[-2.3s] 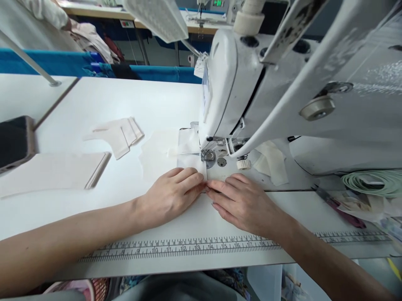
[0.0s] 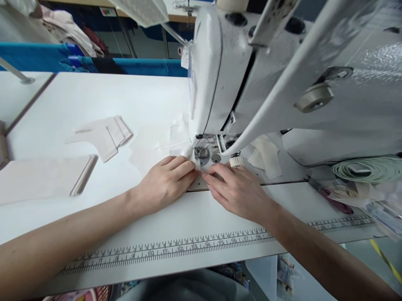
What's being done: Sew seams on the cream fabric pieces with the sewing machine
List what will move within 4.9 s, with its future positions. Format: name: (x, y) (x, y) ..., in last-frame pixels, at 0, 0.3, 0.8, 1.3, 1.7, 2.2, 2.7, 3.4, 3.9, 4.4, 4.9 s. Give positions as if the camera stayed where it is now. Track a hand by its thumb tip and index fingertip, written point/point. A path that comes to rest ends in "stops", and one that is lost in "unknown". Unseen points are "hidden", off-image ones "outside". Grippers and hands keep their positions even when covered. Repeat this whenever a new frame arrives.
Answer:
cream fabric panel with seam: (161, 144) (162, 145) (162, 142) (161, 137) (160, 135) (177, 128) (167, 127) stops
small curved cream fabric piece: (100, 138) (100, 138) (100, 138) (100, 138) (100, 138) (100, 138) (104, 143) (97, 145) (76, 164) (187, 178) (183, 182)
left hand: (194, 176)/(197, 175) (196, 187)/(200, 177) (191, 179)/(197, 167) (190, 171)/(196, 160) (190, 171)/(196, 158) (178, 124)/(182, 121) (113, 153)/(108, 147) (109, 154)/(106, 151) (71, 162)/(81, 164) (189, 164)/(191, 165) (157, 222)/(168, 204)
right hand: (212, 182)/(203, 174) (209, 182)/(201, 174) (206, 175)/(200, 164) (215, 159)/(213, 161) (216, 156)/(223, 164) (222, 163)/(213, 161) (218, 170)/(207, 168) (217, 180)/(208, 182) (213, 187)/(201, 184) (199, 198)/(194, 184) (199, 191)/(193, 175)

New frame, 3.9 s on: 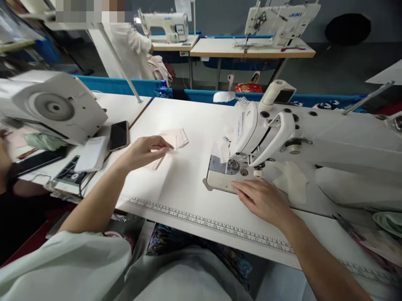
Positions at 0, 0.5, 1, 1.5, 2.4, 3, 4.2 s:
small curved cream fabric piece: (165, 152) (219, 179) (217, 180) (219, 178) (218, 182) (224, 180) (224, 180)
long cream fabric piece: (134, 156) (134, 156) (134, 156) (142, 159) (160, 181) (188, 188) (206, 186)
left hand: (169, 151)/(168, 153) (223, 170)/(224, 172) (198, 198)/(206, 190) (149, 161)/(148, 164) (176, 176)/(177, 177) (201, 183)/(196, 186) (223, 170)/(219, 174)
right hand: (239, 189)/(229, 186) (226, 194)/(223, 184) (227, 190)/(225, 178) (230, 187)/(225, 178) (233, 188)/(225, 179) (221, 212)/(209, 207) (230, 196)/(223, 199)

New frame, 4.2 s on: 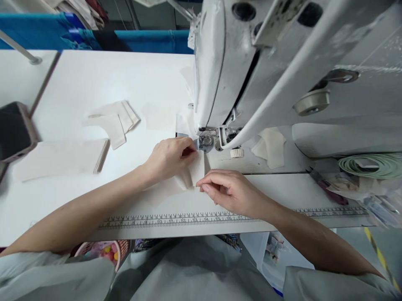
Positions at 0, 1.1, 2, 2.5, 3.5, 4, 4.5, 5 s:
small curved cream fabric piece: (196, 167) (196, 167) (189, 166) (188, 169) (203, 170) hidden hidden hidden
long cream fabric piece: (176, 177) (179, 176) (172, 179) (169, 179) (167, 170) stops
left hand: (194, 151)/(189, 157) (193, 153)/(190, 156) (165, 169)/(166, 158) (148, 186)/(160, 168) (192, 212)/(223, 200) (274, 161)/(273, 159) (275, 155)/(274, 156) (268, 155)/(271, 156)
right hand: (205, 187)/(198, 190) (212, 169)/(204, 164) (206, 168)/(201, 156) (210, 167)/(201, 156) (276, 152)/(269, 147) (284, 150)/(276, 154) (286, 154)/(282, 153) (288, 153)/(285, 158)

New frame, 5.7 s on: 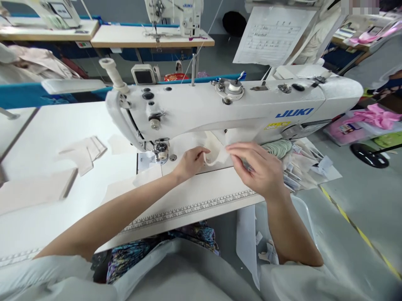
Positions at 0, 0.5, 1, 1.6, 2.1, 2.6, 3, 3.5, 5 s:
small sheer cream fabric piece: (215, 154) (168, 186) (155, 193) (209, 172) (238, 177) (171, 200) (150, 183) (149, 201) (151, 180)
left hand: (205, 153)/(211, 156) (157, 185)/(156, 191) (144, 187)/(146, 192) (202, 165)/(201, 170) (207, 151)/(212, 153) (162, 192)/(163, 197) (149, 168)/(149, 171) (146, 188)/(147, 192) (149, 166)/(149, 168)
right hand: (235, 157)/(225, 153) (182, 198)/(170, 197) (155, 192)/(154, 189) (211, 168)/(209, 167) (241, 176)/(240, 175) (171, 200)/(170, 193) (148, 193)/(147, 193) (151, 213)/(132, 210) (150, 192)/(148, 192)

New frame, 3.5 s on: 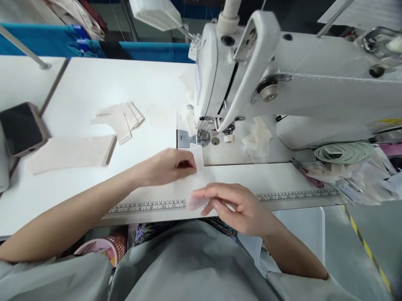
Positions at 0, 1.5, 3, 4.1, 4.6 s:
small sheer cream fabric piece: (196, 186) (191, 161) (192, 155) (193, 152) (195, 151)
left hand: (195, 171)/(193, 175) (193, 146)/(192, 149) (192, 145)/(191, 142) (197, 162)/(197, 147) (196, 160)/(197, 147)
right hand: (211, 204)/(192, 197) (198, 176)/(192, 176) (206, 164)/(201, 155) (204, 155)/(199, 146) (204, 154)/(200, 145)

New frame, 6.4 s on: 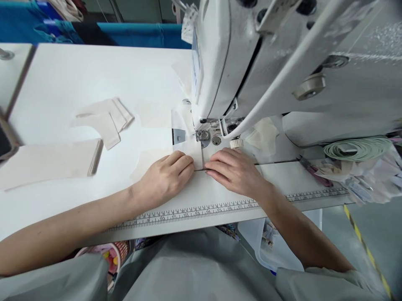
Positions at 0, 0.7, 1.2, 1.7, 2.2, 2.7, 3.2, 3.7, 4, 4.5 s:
long cream fabric piece: (166, 159) (166, 159) (166, 159) (166, 158) (166, 159) (165, 157) (163, 148) stops
small sheer cream fabric piece: (192, 154) (193, 152) (193, 152) (193, 150) (192, 150) (192, 148) (186, 132) stops
left hand: (190, 170)/(193, 170) (192, 165)/(196, 161) (195, 167)/(197, 164) (195, 166)/(198, 164) (196, 166)/(199, 163) (195, 166)/(199, 161) (194, 154)/(198, 152) (193, 155)/(195, 154) stops
right hand: (209, 170)/(206, 168) (207, 172)/(206, 168) (206, 174)/(205, 171) (207, 174)/(203, 170) (206, 175)/(199, 168) (206, 173)/(200, 168) (205, 162)/(198, 155) (209, 166)/(201, 158) (209, 165)/(202, 160) (210, 165)/(204, 163)

